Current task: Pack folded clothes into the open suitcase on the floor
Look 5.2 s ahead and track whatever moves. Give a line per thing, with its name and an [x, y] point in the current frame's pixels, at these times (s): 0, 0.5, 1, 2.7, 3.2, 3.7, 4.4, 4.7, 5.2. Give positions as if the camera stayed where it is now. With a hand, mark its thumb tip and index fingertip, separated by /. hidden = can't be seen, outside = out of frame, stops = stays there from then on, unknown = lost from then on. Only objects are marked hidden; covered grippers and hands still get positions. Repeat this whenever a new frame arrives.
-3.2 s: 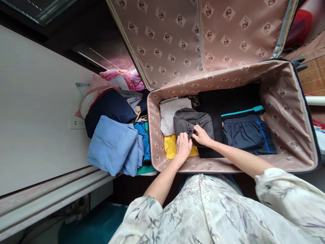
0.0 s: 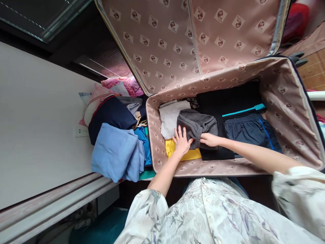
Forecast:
dark gray folded pants: [197, 127] [197, 126] [196, 127] [196, 126] [197, 128] [194, 128] [183, 146] stops
black folded garment: [218, 152] [218, 152] [218, 152] [218, 152] [218, 152] [218, 152] [218, 152] [212, 148] [214, 144]
left hand: [192, 139]/[185, 127] [204, 131]/[197, 118] [199, 141]/[200, 137] [201, 138]/[202, 137] [204, 151]/[207, 138] [188, 128]/[182, 121] [172, 154]/[165, 142] [177, 159]/[177, 146] [185, 151]/[186, 140]
right hand: [198, 140]/[192, 138] [201, 121]/[201, 119] [208, 130]/[205, 123] unknown

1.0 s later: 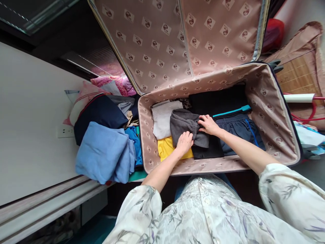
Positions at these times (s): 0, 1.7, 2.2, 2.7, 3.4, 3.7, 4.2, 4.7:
dark gray folded pants: [189, 127] [188, 126] [189, 128] [187, 128] [176, 146] stops
black folded garment: [212, 148] [212, 148] [212, 148] [212, 148] [212, 148] [203, 147] [205, 143] [203, 139]
left hand: [192, 141]/[192, 137] [193, 138]/[194, 137] [197, 151]/[199, 138] [180, 128]/[175, 122] [165, 154]/[157, 142] [169, 159]/[169, 147] [177, 151]/[179, 140] [175, 154]/[173, 136]

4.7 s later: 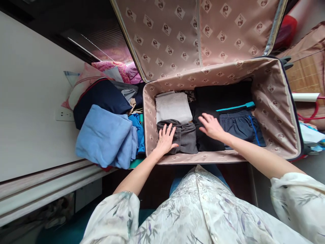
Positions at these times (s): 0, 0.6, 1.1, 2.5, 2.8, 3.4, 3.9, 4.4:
light blue folded garment: [104, 136] [104, 136] [104, 136] [106, 137] [97, 138] [133, 117] [220, 131] [215, 132]
left hand: [177, 144]/[176, 127] [177, 154]/[178, 131] [163, 145]/[157, 129] [73, 144]/[75, 141] [67, 140]/[69, 139] [109, 112]/[115, 108] [200, 119]/[200, 119] [206, 146]/[211, 130]
right hand: [201, 128]/[198, 118] [191, 147]/[180, 136] [193, 141]/[187, 131] [140, 152]/[123, 140] [119, 144]/[97, 134] [147, 129]/[128, 114] [221, 144]/[212, 135] [226, 142]/[216, 127]

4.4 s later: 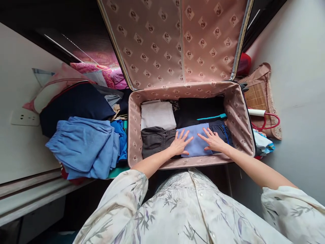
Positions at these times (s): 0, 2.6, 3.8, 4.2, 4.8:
light blue folded pants: [83, 143] hidden [180, 119] stops
light blue shirt with white lining: [86, 172] [86, 172] [95, 149] [97, 149] [82, 159]
left hand: [188, 152]/[192, 137] [163, 156]/[167, 150] [79, 166]/[64, 164] [67, 156]/[73, 154] [79, 157]/[72, 164]

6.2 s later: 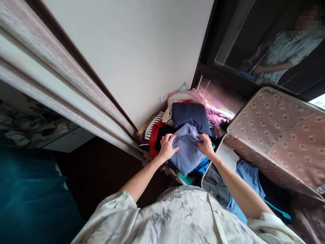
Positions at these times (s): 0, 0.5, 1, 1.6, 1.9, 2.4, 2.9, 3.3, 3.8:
light blue shirt with white lining: [187, 148] [187, 148] [187, 149] [193, 152] [192, 152] [194, 152] [198, 153] [204, 161] [208, 162]
left hand: [178, 148]/[175, 136] [180, 143]/[176, 139] [180, 143]/[178, 139] [184, 147]/[187, 138] [190, 145]/[195, 136] [193, 147]/[194, 132] [184, 163]/[181, 157] [217, 206]/[220, 204] [212, 184]/[211, 170]
right hand: [198, 142]/[196, 138] [195, 144]/[195, 133] [198, 151]/[198, 148] [217, 164]/[220, 165] [210, 161]/[213, 155] [230, 157]/[227, 154] [218, 166]/[216, 157] [227, 160]/[222, 157] [230, 159]/[226, 157]

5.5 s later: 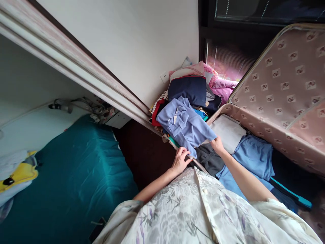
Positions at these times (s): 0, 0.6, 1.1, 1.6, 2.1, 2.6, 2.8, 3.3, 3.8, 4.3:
left hand: [190, 160]/[189, 157] [191, 162]/[188, 164] [192, 150]/[195, 150] [194, 153]/[195, 155] [181, 161]/[185, 160] [186, 158]/[183, 156] [184, 159]/[184, 158] [175, 157]/[179, 157] [174, 157]/[170, 151] [184, 151]/[186, 152]
right hand: [206, 137]/[206, 136] [210, 137]/[213, 137] [211, 136]/[213, 136] [212, 136]/[214, 136] [211, 134]/[213, 136] [210, 137]/[211, 127] [209, 138]/[207, 130] [216, 126]/[217, 127] [217, 130]/[215, 131] [213, 135]/[208, 134]

